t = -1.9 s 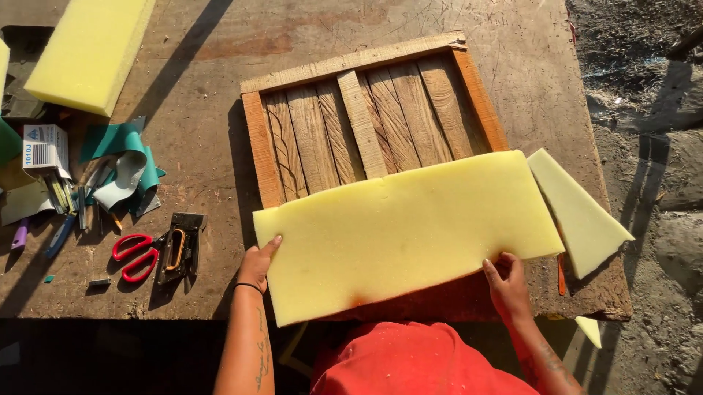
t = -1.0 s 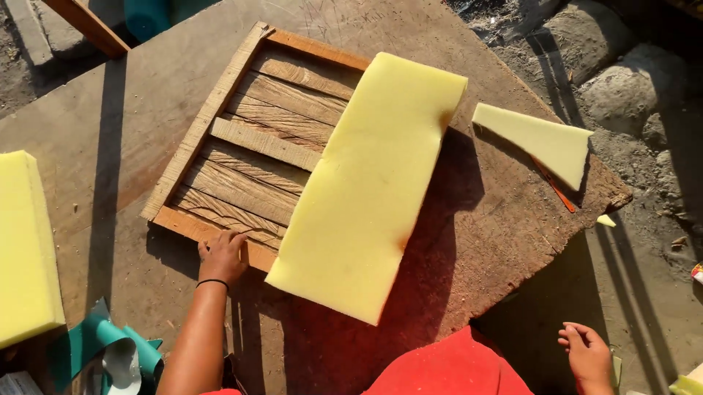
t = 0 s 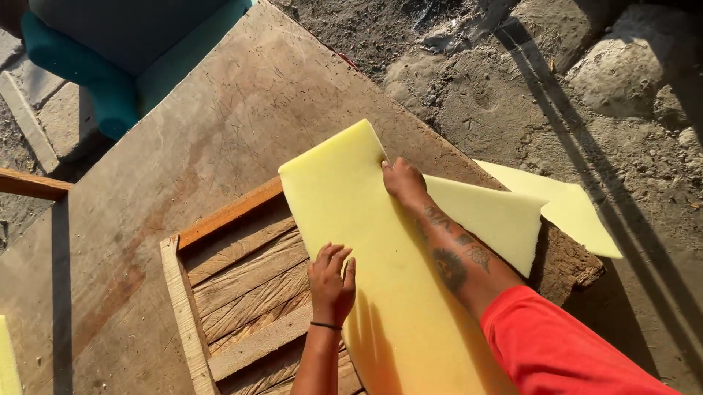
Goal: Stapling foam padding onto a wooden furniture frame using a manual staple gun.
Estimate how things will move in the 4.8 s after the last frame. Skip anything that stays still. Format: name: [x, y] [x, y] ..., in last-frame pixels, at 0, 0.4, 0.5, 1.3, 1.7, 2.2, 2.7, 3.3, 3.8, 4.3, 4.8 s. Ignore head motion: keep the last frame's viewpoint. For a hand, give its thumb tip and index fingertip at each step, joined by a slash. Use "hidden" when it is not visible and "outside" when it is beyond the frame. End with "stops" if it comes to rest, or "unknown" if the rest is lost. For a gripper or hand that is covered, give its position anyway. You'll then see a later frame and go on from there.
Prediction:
wooden slatted frame: [280, 307] [280, 307] [280, 307] [280, 307] [280, 307] [280, 307] [280, 307] [306, 298] [259, 281] [294, 251] [352, 278]
wide yellow foam sheet: [390, 274] [387, 275] [387, 274] [383, 274] [385, 274] [385, 259] [381, 261] [405, 256] [258, 194] [245, 172] [266, 212]
left hand: [352, 264]/[350, 254] [372, 170]/[364, 155] [373, 170]/[365, 155] [377, 167]/[366, 151] [374, 166]/[362, 151] [408, 219]/[392, 196] [404, 388]/[393, 358] outside outside/[364, 376] [294, 381]/[274, 356] outside
right hand: [385, 165]/[395, 172] [381, 161]/[389, 173] [379, 161]/[390, 173] [381, 158]/[388, 173] [389, 154]/[392, 168] [436, 228]/[436, 226] [499, 341]/[494, 321] outside [373, 293]/[396, 257] [376, 371]/[354, 341] [440, 353]/[434, 335]

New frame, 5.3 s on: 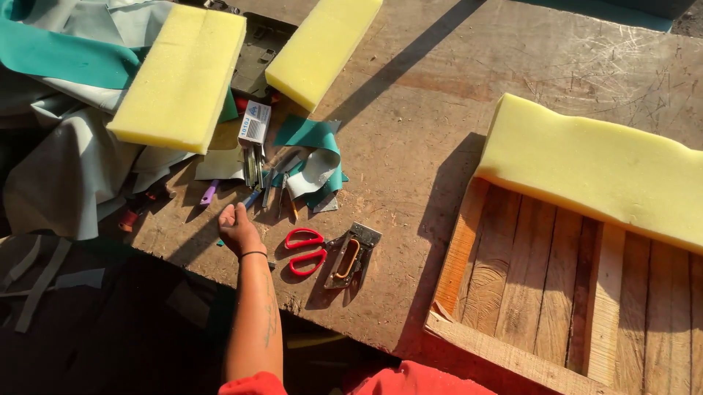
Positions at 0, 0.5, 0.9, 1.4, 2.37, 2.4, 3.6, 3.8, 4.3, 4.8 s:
flat yellow foam strip: [324, 46] [324, 46] [324, 46] [324, 46] [324, 46] [324, 46] [323, 32] [340, 38] outside [624, 323]
narrow yellow foam block: [205, 82] [204, 74] [169, 25] [549, 212] [695, 330] [693, 325] [385, 185] stops
thick yellow foam block: [154, 75] [164, 70] [164, 21] [481, 177] [621, 290] [619, 285] [289, 202] stops
left hand: [242, 203]/[236, 207] [164, 124]/[171, 146] [225, 121]/[189, 107] [415, 322]/[435, 287] [577, 358]/[544, 323] [581, 359]/[548, 325] [302, 69]/[293, 93] [331, 51]/[340, 52] [536, 362]/[545, 332] [606, 360]/[552, 306]

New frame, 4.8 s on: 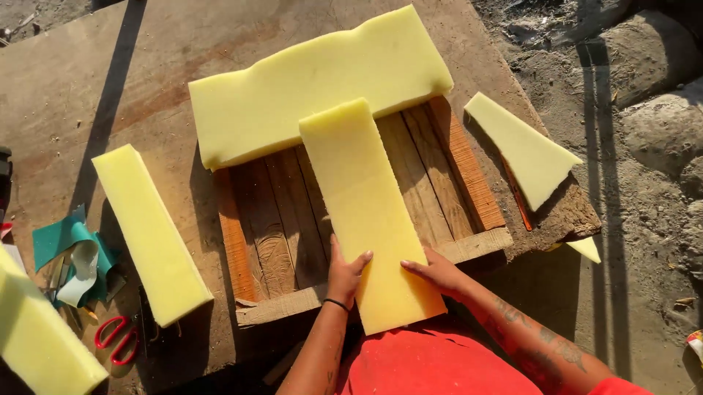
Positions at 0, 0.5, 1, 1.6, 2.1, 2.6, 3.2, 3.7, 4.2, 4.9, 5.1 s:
flat yellow foam strip: [371, 214] [402, 194] [366, 267] [369, 229] [366, 235] [366, 235] [366, 235] [366, 224] [358, 222] stops
orange hacksaw blade: [517, 195] [517, 195] [517, 195] [517, 195] [517, 195] [510, 183] [516, 194] [428, 246] [338, 320] [356, 307] [361, 303]
left hand: [373, 253]/[332, 234] [346, 269]/[341, 225] [338, 205]/[330, 177] [337, 223]/[322, 204] [310, 276]/[297, 266] [341, 322]/[331, 312] [338, 324]/[333, 311] [370, 310]/[337, 293] [364, 309]/[352, 303] [367, 307]/[346, 301] [367, 307]/[353, 300]
right hand: [397, 263]/[401, 249] [434, 297]/[430, 271] [400, 286]/[401, 242] [406, 229]/[405, 218] [508, 207]/[511, 202] [517, 209]/[519, 197] [530, 240]/[533, 244] [494, 283]/[484, 276] [401, 298]/[390, 296] [387, 299]/[380, 298] [388, 298]/[380, 297]

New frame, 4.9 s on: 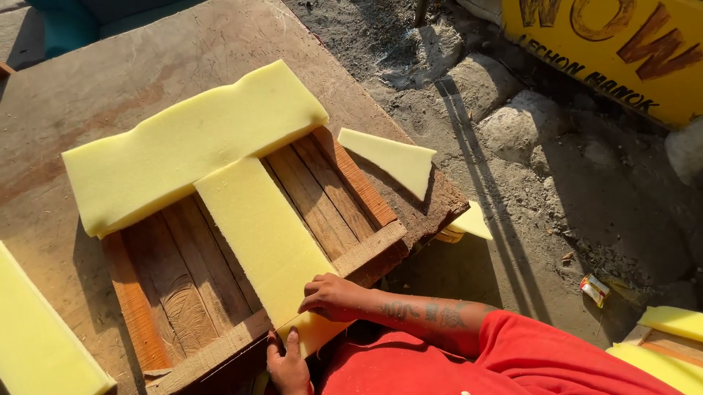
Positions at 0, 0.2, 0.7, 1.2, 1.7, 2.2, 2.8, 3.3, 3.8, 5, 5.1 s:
flat yellow foam strip: [269, 247] [268, 247] [270, 245] [268, 240] [266, 241] [275, 247] [278, 245] [278, 243] [283, 248] [279, 242] [283, 242]
orange hacksaw blade: [275, 328] [279, 323] [269, 331] [261, 338] [259, 335] [276, 326] [264, 337] [313, 301] [323, 296] [317, 303] [323, 299]
left hand: [291, 329]/[272, 333] [292, 330]/[279, 330] [298, 334]/[282, 347] [305, 336]/[267, 338] [302, 342]/[275, 308] [307, 332]/[278, 302] [310, 332]/[282, 302] [310, 332]/[281, 300] [311, 334]/[281, 301] stops
right hand: [305, 311]/[299, 312] [306, 310]/[299, 312] [304, 309]/[297, 311] [309, 309]/[305, 312] [305, 310]/[302, 312] [318, 297]/[310, 303] [321, 297]/[312, 304] [341, 282]/[334, 286] [352, 275]/[346, 279] [350, 277]/[351, 280] [357, 272]/[360, 275]

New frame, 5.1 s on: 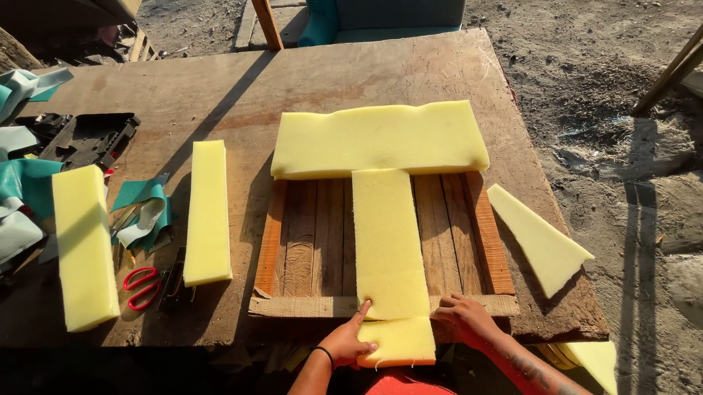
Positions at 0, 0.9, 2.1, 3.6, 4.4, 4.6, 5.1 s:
flat yellow foam strip: [390, 250] [380, 242] [385, 236] [384, 233] [383, 230] [383, 236] [397, 249]
orange hacksaw blade: [395, 319] [438, 236] [451, 246] stops
metal staple gun: [176, 282] [176, 282] [188, 260] [356, 309] [363, 280] [305, 243] [302, 229]
small yellow foam offcut: [397, 341] [426, 337] [426, 337] [426, 337] hidden hidden hidden
left hand: [373, 346]/[367, 298] [343, 324]/[361, 292] [191, 282]/[183, 266] [350, 328]/[352, 321] [361, 302]/[351, 302] [314, 260]/[301, 260] [375, 181]/[372, 171]
right hand: [439, 316]/[440, 322] [435, 297]/[443, 263] [385, 327]/[387, 276] [412, 264]/[402, 252] [401, 264]/[397, 245] [372, 261]/[376, 234] [387, 196]/[384, 186]

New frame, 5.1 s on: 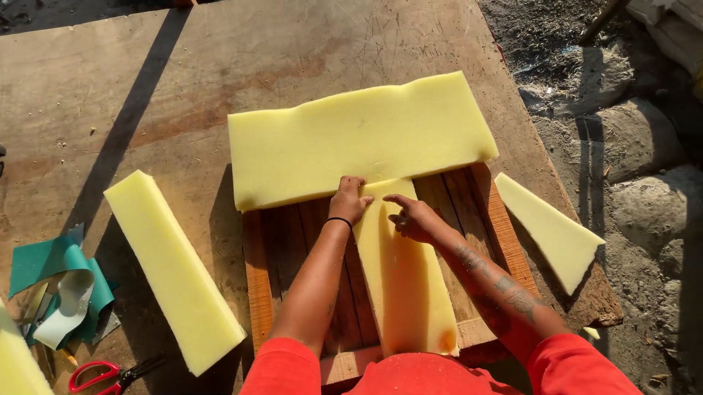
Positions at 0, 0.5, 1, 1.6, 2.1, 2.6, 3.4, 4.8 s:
flat yellow foam strip: [404, 269] [401, 274] [403, 271] [402, 265] [387, 269] [383, 273] [389, 272] [382, 270]
metal staple gun: [309, 305] [301, 288] [301, 288] [301, 288] [311, 296] [327, 261] [389, 169] [393, 169]
left hand: [370, 200]/[363, 185] [369, 203]/[366, 194] [363, 199]/[367, 198] [362, 192]/[364, 194] [333, 302]/[309, 286] [322, 264]/[309, 278] [364, 197]/[356, 199] [368, 193]/[359, 195]
right hand: [391, 220]/[383, 206] [381, 195]/[379, 194] [379, 203]/[378, 196] [373, 214]/[374, 195] [371, 216]/[367, 195] [369, 214]/[366, 197] [372, 212]/[374, 195] [369, 211]/[375, 197]

